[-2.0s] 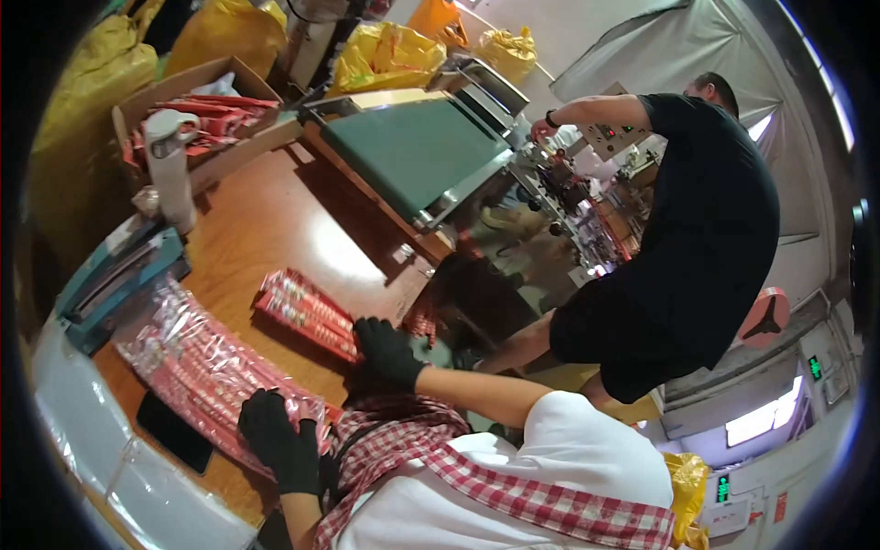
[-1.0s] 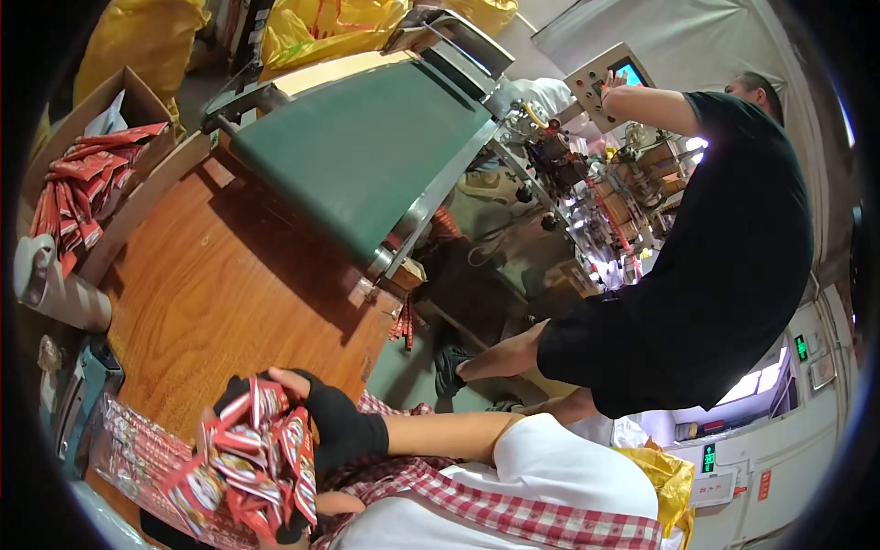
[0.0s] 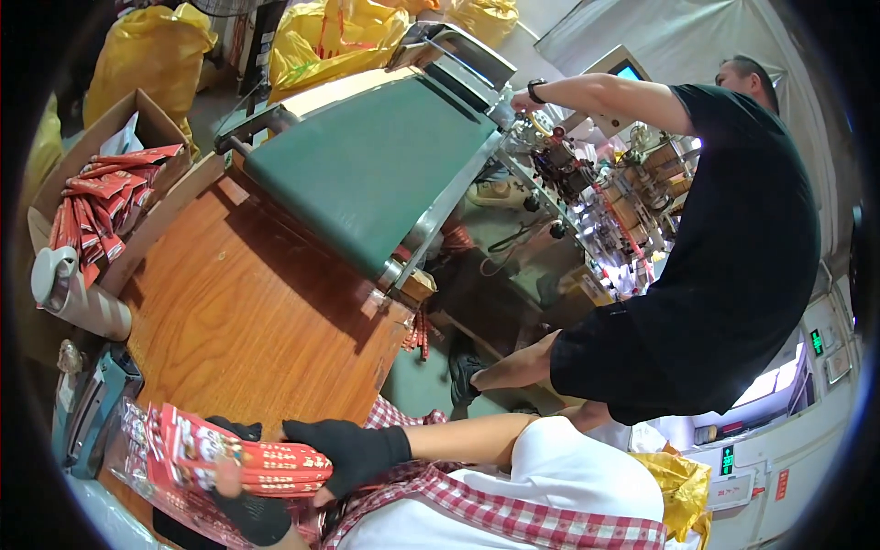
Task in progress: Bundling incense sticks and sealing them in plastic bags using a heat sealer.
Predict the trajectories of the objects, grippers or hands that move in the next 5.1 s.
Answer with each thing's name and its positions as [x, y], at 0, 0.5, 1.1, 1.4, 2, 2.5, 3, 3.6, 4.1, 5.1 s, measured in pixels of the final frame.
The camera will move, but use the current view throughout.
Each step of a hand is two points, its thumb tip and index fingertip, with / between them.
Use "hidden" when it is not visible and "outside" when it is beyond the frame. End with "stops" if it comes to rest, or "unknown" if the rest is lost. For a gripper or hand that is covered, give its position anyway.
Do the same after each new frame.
clear plastic bag of red incense packets: [158, 488] [158, 488] [158, 488] [232, 518] [117, 473] outside [274, 514] [254, 523] [212, 506] [208, 510]
bunch of long red incense packets: [241, 461] [293, 442] [276, 452] [276, 452] [276, 452] [276, 452] [276, 452] [276, 452] [268, 399] [235, 387]
left hand: [209, 458]/[209, 425] [310, 479]/[262, 458] outside/[281, 547] outside unknown
right hand: [321, 507]/[277, 445] [349, 485]/[321, 457] [320, 472]/[282, 458] [333, 501]/[314, 492] unknown

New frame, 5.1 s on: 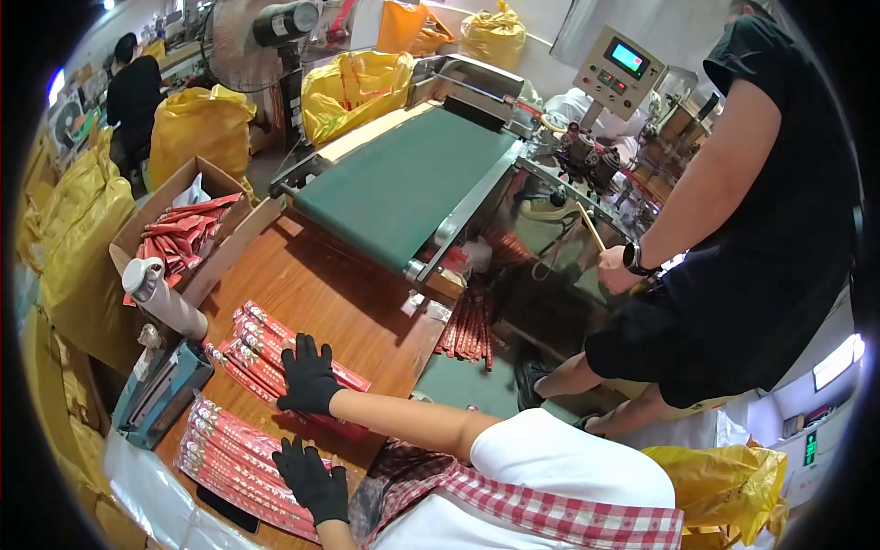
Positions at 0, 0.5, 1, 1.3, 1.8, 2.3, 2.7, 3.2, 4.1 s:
bunch of long red incense packets: [282, 364] [287, 350] [327, 407] [346, 430] [277, 378] [181, 224] [194, 219] [207, 242] [267, 432]
left hand: [335, 466]/[309, 450] [335, 457]/[310, 443] [353, 447]/[352, 439] [366, 462]/[374, 453] [355, 471]/[354, 459] [319, 495]/[308, 484] [317, 493]/[308, 482] [319, 489]/[308, 478] [320, 404]/[264, 384]
right hand: [285, 405]/[286, 346] [301, 380]/[287, 335] [360, 422]/[343, 387] [395, 450]/[384, 406] [347, 419]/[326, 378] [189, 224]/[190, 199] [202, 232]/[213, 222] [228, 237]/[223, 239] [298, 435]/[279, 390]

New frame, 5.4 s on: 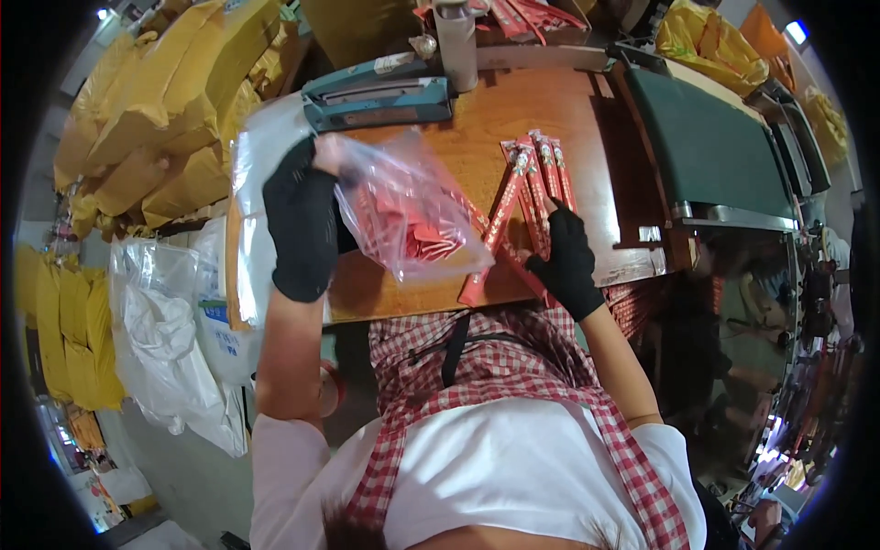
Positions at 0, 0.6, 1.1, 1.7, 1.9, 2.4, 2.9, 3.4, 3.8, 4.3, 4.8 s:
clear plastic bag of red incense packets: [406, 213] [420, 193] [446, 234] [449, 256] [448, 252] [445, 247] [410, 207] [410, 226] [400, 294] [412, 302] [401, 292]
left hand: [335, 164]/[346, 153] [303, 124]/[354, 106] [367, 218]/[377, 183] [401, 269]/[388, 216] [413, 272]/[397, 221] [418, 273]/[396, 230] [429, 269]/[408, 240] [423, 335]/[421, 273] [388, 308]/[381, 251] [402, 296]/[414, 268] [401, 303]/[369, 243]
right hand: [525, 251]/[549, 203] [452, 204]/[475, 136] [457, 272]/[491, 178] [470, 260]/[463, 216] [454, 267]/[461, 226] [456, 254]/[459, 229] [440, 257]/[456, 217] [428, 306]/[448, 236] [413, 326]/[466, 175] [427, 287]/[428, 261] [444, 303]/[435, 261]

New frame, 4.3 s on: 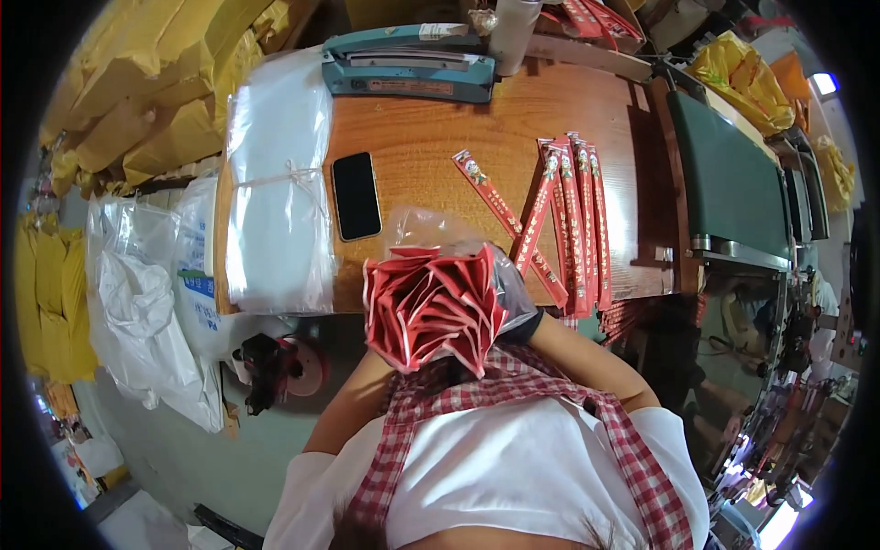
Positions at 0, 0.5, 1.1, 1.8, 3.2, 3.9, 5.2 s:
clear plastic bag of red incense packets: [433, 302] [427, 294] [396, 307] [395, 288] [406, 296] [404, 296] [415, 280]
bunch of long red incense packets: [564, 223] [564, 223] [412, 168] [380, 181] stops
left hand: [424, 296]/[435, 264] [436, 314]/[407, 244] [415, 329]/[392, 286] [409, 324]/[390, 262] [425, 324]/[392, 261] [432, 316]/[405, 270] [437, 314]/[393, 245]
right hand: [452, 289]/[451, 257] [463, 303]/[457, 256] [443, 210]/[436, 168] [452, 321]/[455, 229] [488, 273]/[487, 242] [460, 251]/[453, 230] [491, 261]/[478, 226]

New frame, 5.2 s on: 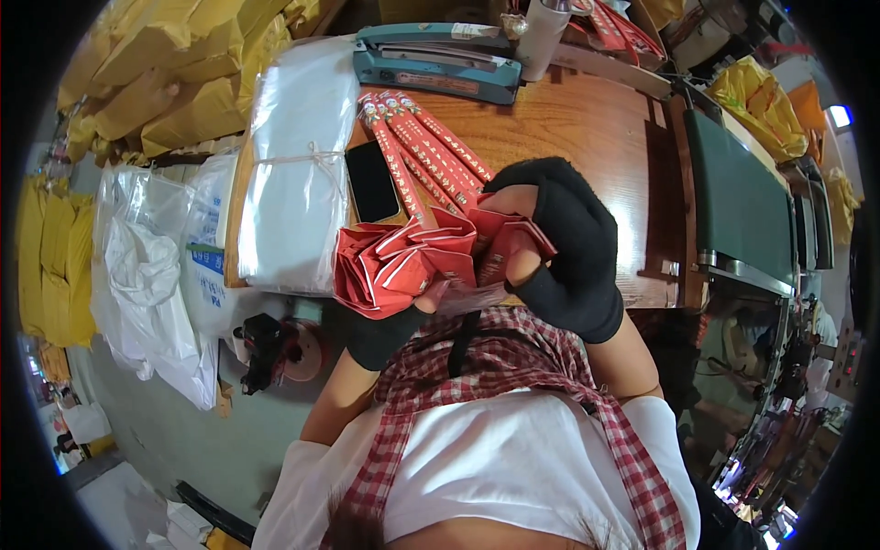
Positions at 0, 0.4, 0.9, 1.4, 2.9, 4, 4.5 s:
clear plastic bag of red incense packets: [433, 258] [420, 265] [424, 261] [418, 259] [417, 251] [397, 262] [402, 260]
left hand: [449, 298]/[413, 226] [451, 288]/[430, 237] [454, 295]/[426, 235] [451, 289]/[426, 232] [444, 284]/[416, 227] [431, 292]/[402, 228] [430, 283]/[404, 232]
right hand: [511, 240]/[501, 206] [504, 239]/[458, 189] [482, 239]/[463, 198] [493, 234]/[487, 206] [468, 248]/[476, 216] [432, 294]/[432, 234] [440, 289]/[439, 237]

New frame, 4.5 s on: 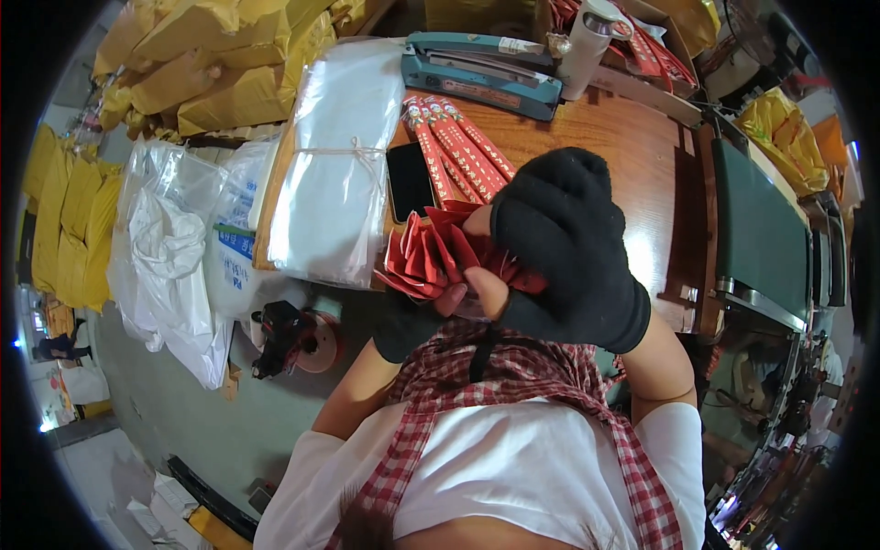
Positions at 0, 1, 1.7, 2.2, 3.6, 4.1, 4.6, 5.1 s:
clear plastic bag of red incense packets: [440, 256] [439, 252] [450, 255] [456, 261] [538, 241] [584, 268] [527, 236] [561, 265]
left hand: [460, 285]/[440, 232] [455, 280]/[432, 228] [464, 289]/[447, 233] [468, 280]/[459, 239] [437, 298]/[455, 280] [748, 498]/[747, 459] [427, 257]/[413, 237] [488, 217]/[468, 191]
right hand: [482, 280]/[488, 231] [489, 270]/[459, 205] [474, 266]/[472, 201] [489, 265]/[454, 222] [476, 348]/[459, 310] [601, 355]/[599, 327] [523, 260]/[521, 240] [515, 173]/[528, 139]

